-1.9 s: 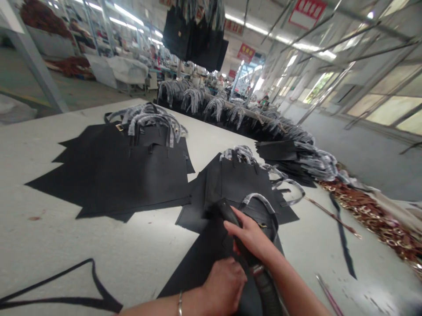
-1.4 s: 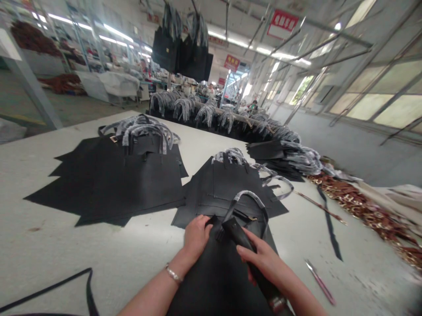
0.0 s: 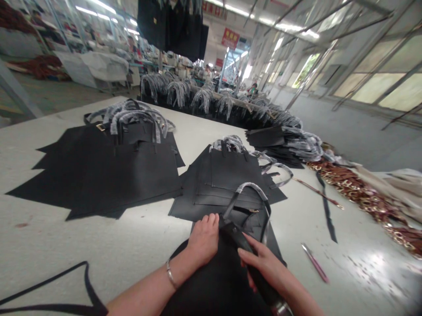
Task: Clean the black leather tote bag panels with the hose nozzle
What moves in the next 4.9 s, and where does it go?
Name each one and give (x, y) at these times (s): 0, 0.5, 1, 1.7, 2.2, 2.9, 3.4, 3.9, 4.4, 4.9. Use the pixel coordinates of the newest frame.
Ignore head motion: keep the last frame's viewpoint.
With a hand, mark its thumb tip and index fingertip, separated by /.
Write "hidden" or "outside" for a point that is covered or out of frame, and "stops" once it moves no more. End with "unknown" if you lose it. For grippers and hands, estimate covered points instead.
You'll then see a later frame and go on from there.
black hose nozzle: (248, 256) (271, 266) (271, 261) (275, 280) (273, 289) (280, 290) (275, 290) (300, 295) outside (321, 297)
black leather tote panel: (221, 272) (229, 267) (238, 259) (229, 302) (229, 307) (233, 310) (230, 309) (225, 299) (221, 292) (228, 287)
left hand: (216, 228)/(219, 216) (246, 219)/(250, 216) (253, 203)/(258, 203) (233, 251)/(234, 252) (240, 255)/(243, 251) (255, 265)/(250, 256) (253, 268)/(252, 264) (217, 224)/(207, 209) (212, 221)/(210, 214) (218, 211)/(216, 211)
right hand: (239, 244)/(238, 228) (268, 276)/(273, 250) (265, 275)/(274, 249) (271, 289)/(272, 254) (267, 298)/(258, 255) outside/(275, 274) (274, 303)/(266, 262) (294, 303)/(292, 272) (297, 310)/(288, 289) (310, 278)/(306, 270)

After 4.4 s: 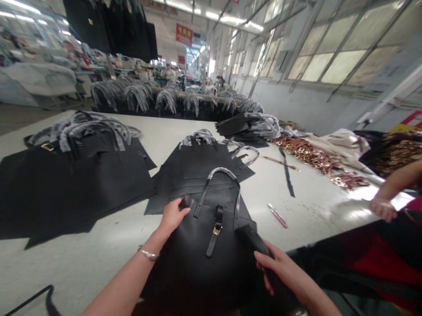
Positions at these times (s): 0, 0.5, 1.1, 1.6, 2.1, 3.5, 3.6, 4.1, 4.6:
black hose nozzle: (264, 258) (270, 235) (277, 243) (254, 254) (248, 245) (193, 235) (188, 234) (275, 248) (283, 262)
black leather tote panel: (203, 263) (199, 254) (187, 260) (203, 269) (201, 267) (196, 264) (194, 267) (194, 266) (192, 262)
left hand: (188, 208)/(185, 204) (184, 196)/(185, 197) (219, 196)/(218, 202) (211, 240)/(214, 233) (212, 240)/(215, 233) (207, 262)/(214, 255) (206, 261)/(212, 256) (197, 225)/(193, 215) (181, 205)/(168, 200)
right hand: (254, 251)/(252, 240) (260, 225)/(261, 221) (268, 240)/(270, 229) (242, 246)/(240, 241) (235, 238)/(232, 230) (180, 246)/(177, 232) (179, 238)/(177, 224) (263, 239)/(262, 235) (271, 251)/(271, 246)

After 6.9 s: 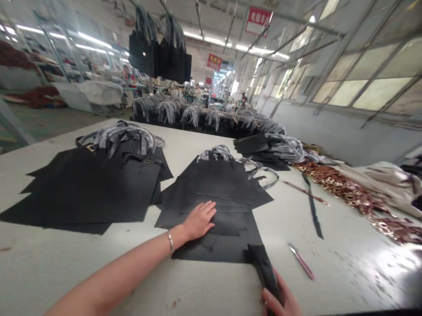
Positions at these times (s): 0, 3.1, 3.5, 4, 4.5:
black hose nozzle: hidden (285, 276) (287, 269) (279, 250) (277, 264)
black leather tote panel: (221, 183) hidden (205, 270) stops
stack of black leather tote panels: (214, 200) hidden (199, 261) stops

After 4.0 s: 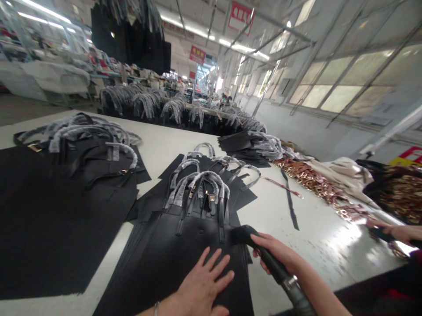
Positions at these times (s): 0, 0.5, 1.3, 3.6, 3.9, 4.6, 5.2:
black hose nozzle: (260, 249) (259, 266) (250, 277) (162, 251) (169, 231) (235, 280) (218, 275)
black leather tote panel: (190, 274) (190, 274) (190, 274) (190, 274) (190, 274) (190, 274) (181, 302)
left hand: (229, 314)/(236, 273) outside/(238, 284) outside/(238, 288) (232, 290)/(238, 283) (229, 300)/(230, 283) (195, 250)/(200, 250) (188, 249)/(195, 231)
right hand: (248, 232)/(248, 237) (249, 252)/(246, 247) (239, 260)/(236, 252) (144, 250)/(150, 239) (152, 227)/(162, 209) (227, 285)/(231, 256) (205, 267)/(206, 245)

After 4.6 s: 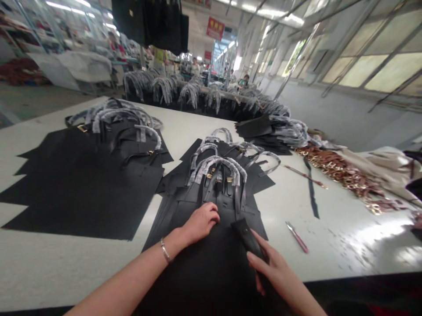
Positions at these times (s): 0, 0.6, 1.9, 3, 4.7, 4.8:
black hose nozzle: (254, 249) (238, 243) (266, 225) (286, 227) hidden (264, 254)
black leather tote panel: (212, 263) (203, 261) (207, 253) (204, 256) (206, 254) (208, 262)
left hand: (216, 221)/(220, 222) (210, 220)/(216, 206) (212, 227)/(219, 214) (217, 224)/(219, 214) (202, 215)/(199, 222) (205, 224)/(203, 235)
right hand: (247, 250)/(249, 231) (227, 234)/(226, 219) (258, 212)/(257, 217) (278, 216)/(275, 213) unknown

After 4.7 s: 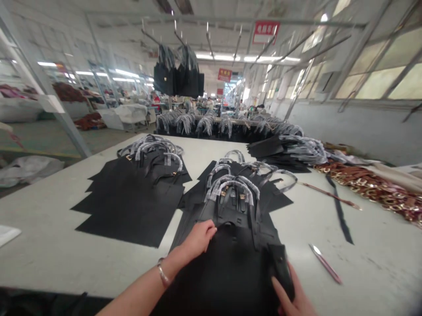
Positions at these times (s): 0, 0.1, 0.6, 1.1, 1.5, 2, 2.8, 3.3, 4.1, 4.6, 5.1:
black hose nozzle: hidden (283, 274) (250, 268) (246, 269) (261, 276) (256, 264) (230, 259) (218, 248) (224, 249) (270, 257) (319, 291)
black leather tote panel: (223, 272) (224, 281) (219, 290) (217, 293) (222, 294) (227, 295) (210, 280) (207, 279) (209, 279) (215, 276) hidden
left hand: (217, 227)/(215, 235) (220, 235)/(219, 247) (222, 242)/(225, 256) (220, 239)/(227, 260) (232, 256)/(230, 256) (236, 265)/(239, 270) (201, 231)/(200, 225) (203, 239)/(202, 233) (204, 239)/(204, 233) (204, 221)/(206, 225) unknown

